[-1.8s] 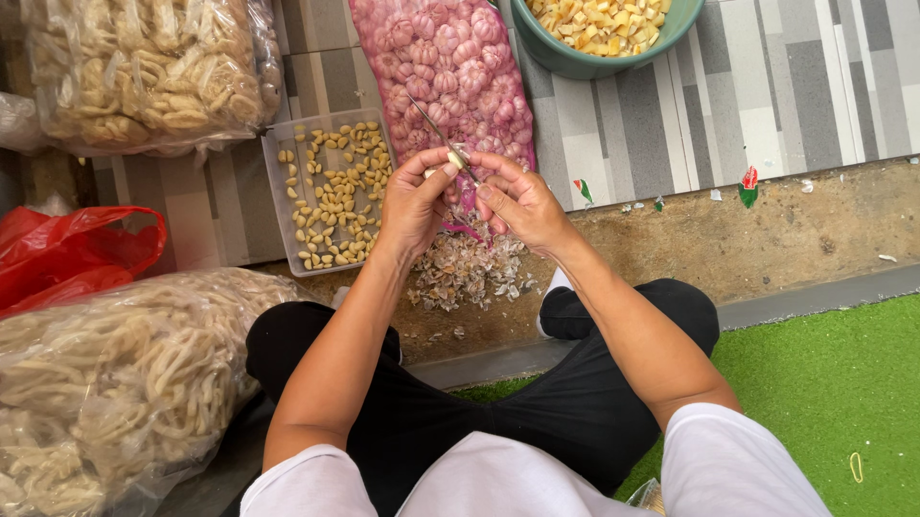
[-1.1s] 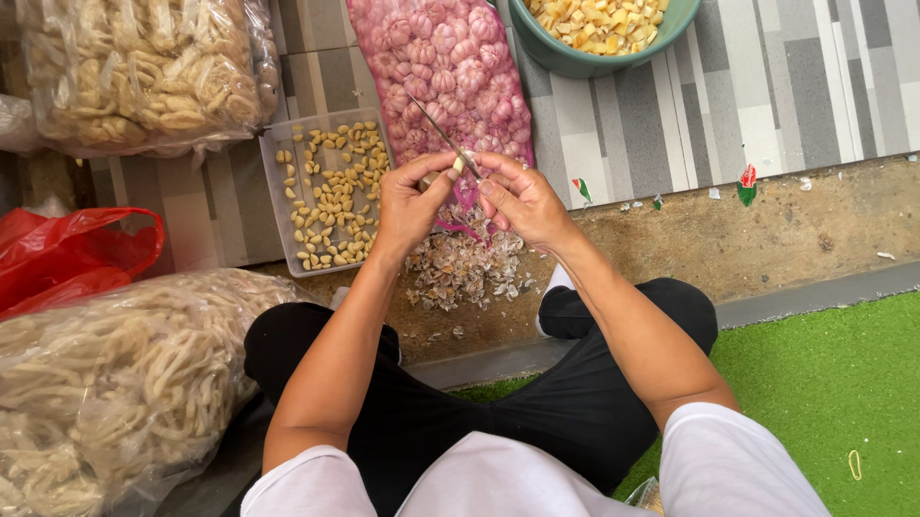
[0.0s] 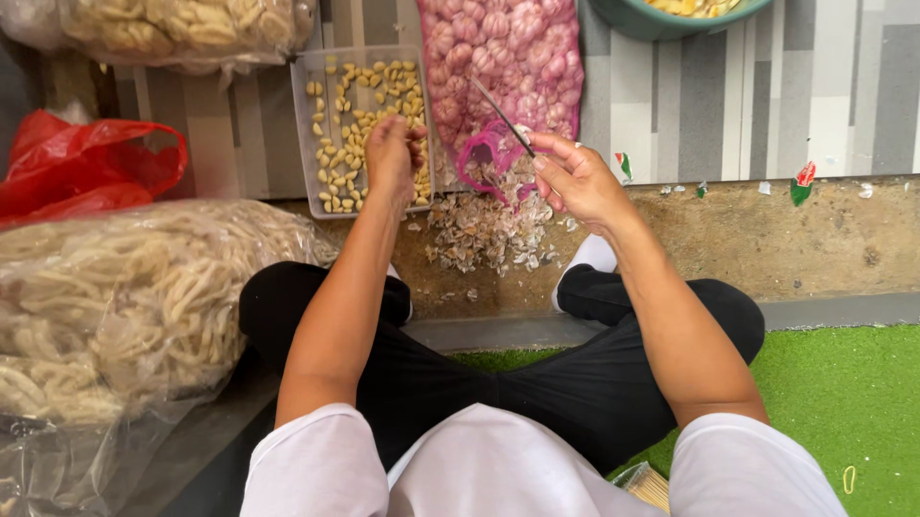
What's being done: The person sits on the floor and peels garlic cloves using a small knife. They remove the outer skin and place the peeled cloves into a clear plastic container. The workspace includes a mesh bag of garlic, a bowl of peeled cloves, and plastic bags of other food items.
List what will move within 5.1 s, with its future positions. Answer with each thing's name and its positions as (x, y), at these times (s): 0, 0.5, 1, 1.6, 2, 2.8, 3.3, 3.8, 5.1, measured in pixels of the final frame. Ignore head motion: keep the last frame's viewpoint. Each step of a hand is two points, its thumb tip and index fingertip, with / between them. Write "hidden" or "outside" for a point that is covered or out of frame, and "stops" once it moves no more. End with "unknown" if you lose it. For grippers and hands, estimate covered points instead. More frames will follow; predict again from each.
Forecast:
small knife with white handle: (516, 132) (510, 221) (512, 121) (513, 128) (519, 138) (519, 117) (523, 147) (524, 126) (511, 126)
garlic clove: (434, 131) (398, 130) (495, 124) (499, 129) (500, 129) (510, 134) (508, 137) (502, 131) (509, 144)
left hand: (403, 118)/(407, 113) (386, 102)/(395, 97) (490, 132)/(493, 111) (504, 135)/(499, 122) (506, 134)/(498, 124) (513, 144)/(510, 123) (500, 139)/(510, 117) (504, 145)/(502, 119) (510, 151)/(509, 130)
right hand: (534, 164)/(523, 139) (534, 224)/(509, 214) (533, 156)/(517, 127) (523, 163)/(517, 120) (526, 165)/(517, 121) (533, 157)/(523, 131) (530, 169)/(519, 140) (546, 157)/(534, 143) (530, 163)/(517, 139)

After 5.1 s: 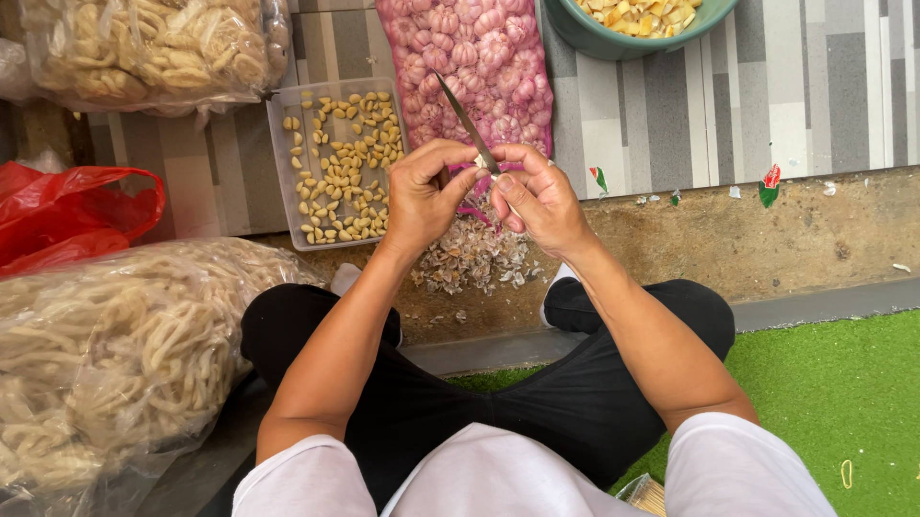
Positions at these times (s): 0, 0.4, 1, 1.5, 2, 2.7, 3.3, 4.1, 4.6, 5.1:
garlic clove: (480, 162) (482, 163) (477, 153) (475, 151) (474, 149) (472, 147) (473, 149) (473, 153) (474, 155) (466, 144)
left hand: (482, 169)/(479, 149) (479, 169)/(478, 152) (478, 162)/(475, 142) (478, 163)/(473, 143) (478, 164)/(472, 144) (473, 163)/(470, 139) (471, 161)/(469, 136) (474, 165)/(478, 141) (473, 166)/(477, 142) (466, 155)/(466, 132)

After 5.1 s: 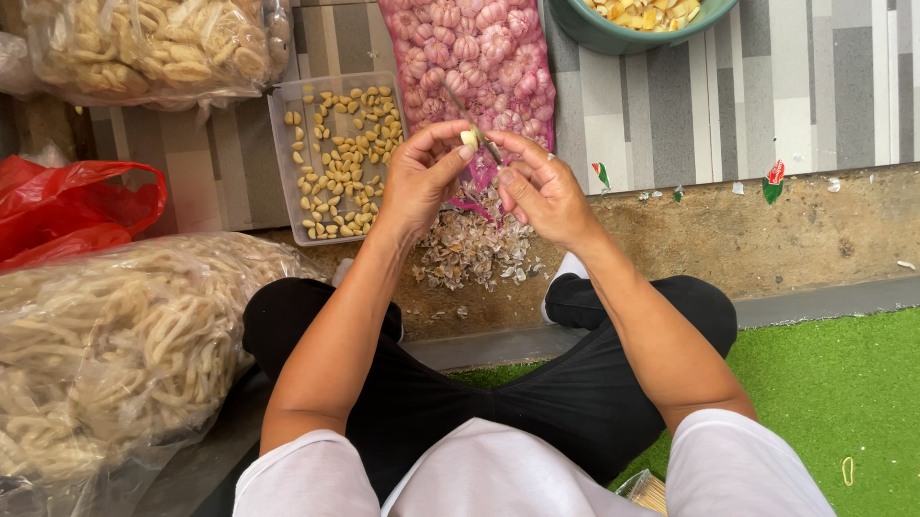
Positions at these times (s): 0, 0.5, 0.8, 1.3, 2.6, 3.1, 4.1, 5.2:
garlic clove: hidden hidden hidden hidden (431, 130) (475, 143) (471, 143) (480, 150)
left hand: (468, 150)/(469, 127) (475, 156)/(474, 134) (467, 148)/(466, 125) (457, 151)/(455, 138) (425, 128)/(425, 120) (464, 150)/(463, 134) (472, 146)/(471, 139) (481, 161)/(471, 157)

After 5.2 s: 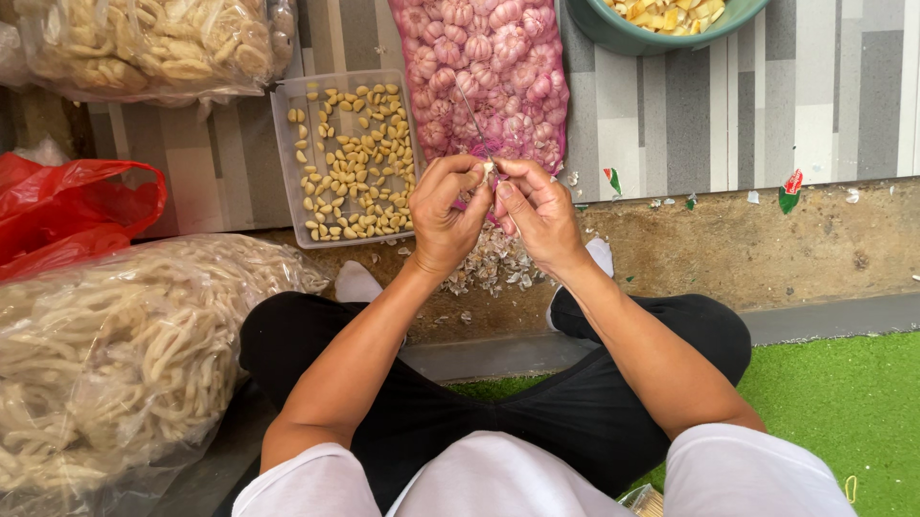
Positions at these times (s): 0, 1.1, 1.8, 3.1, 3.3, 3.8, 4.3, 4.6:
garlic clove: (487, 169) (484, 165) (486, 158) (496, 170) (494, 168) (482, 152) (481, 157) (487, 158)
left hand: (488, 180)/(478, 176) (485, 171)/(489, 161) (481, 168)/(478, 145) (492, 177)/(495, 163) (495, 173)/(495, 156) (478, 159)/(479, 151) (480, 163)/(477, 157) (483, 169)/(483, 153)

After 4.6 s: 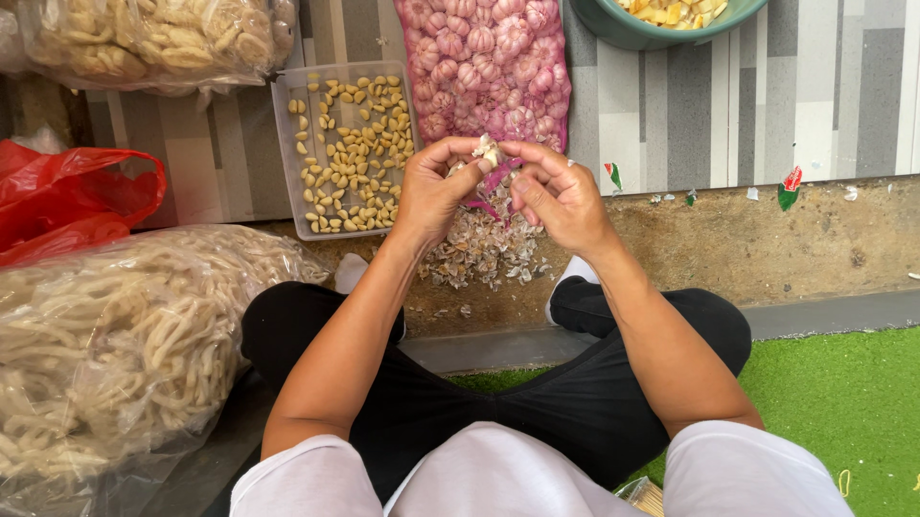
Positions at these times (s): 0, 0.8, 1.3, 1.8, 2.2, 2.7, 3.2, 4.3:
left hand: (485, 164)/(485, 148) (488, 163)/(484, 147) (490, 165)/(488, 145) (489, 166)/(486, 147) (480, 165)/(481, 145) (488, 162)/(486, 143) (483, 162)/(481, 144) (477, 176)/(475, 121)

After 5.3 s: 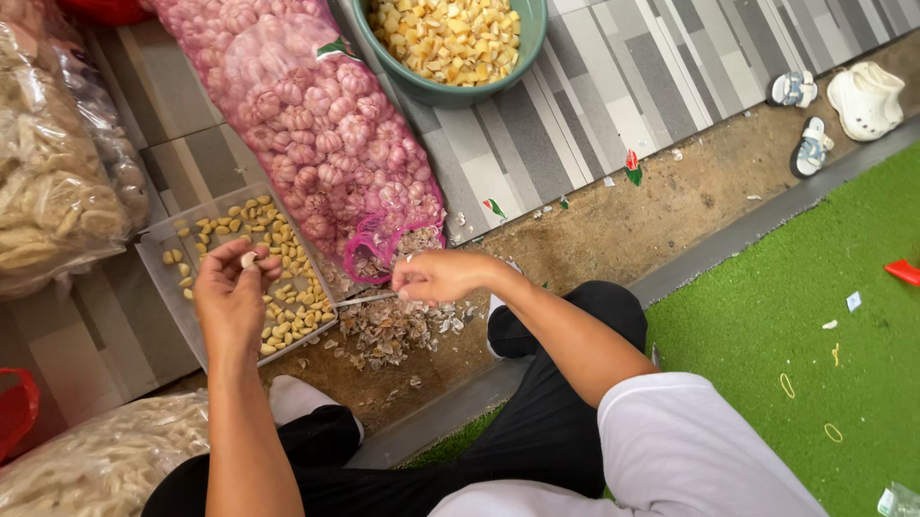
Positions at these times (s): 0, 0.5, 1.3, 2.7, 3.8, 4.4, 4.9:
small knife with white handle: (388, 296) (347, 256) (358, 234) (340, 236) (352, 213) (361, 217) (341, 221)
garlic clove: (249, 260) (306, 251) (328, 240) (351, 249) (328, 237) (342, 220) (336, 219)
left hand: (253, 261)/(250, 247) (310, 253)/(307, 242) (331, 244)/(326, 227) (349, 252)/(342, 245) (323, 237)/(310, 217) (338, 229)/(332, 212) (335, 228)/(328, 211)
right hand: (400, 296)/(397, 293) (373, 267)/(357, 258) (372, 246)/(355, 219) (360, 254)/(345, 230) (381, 237)/(362, 212) (383, 235)/(361, 209) (368, 241)/(346, 216)

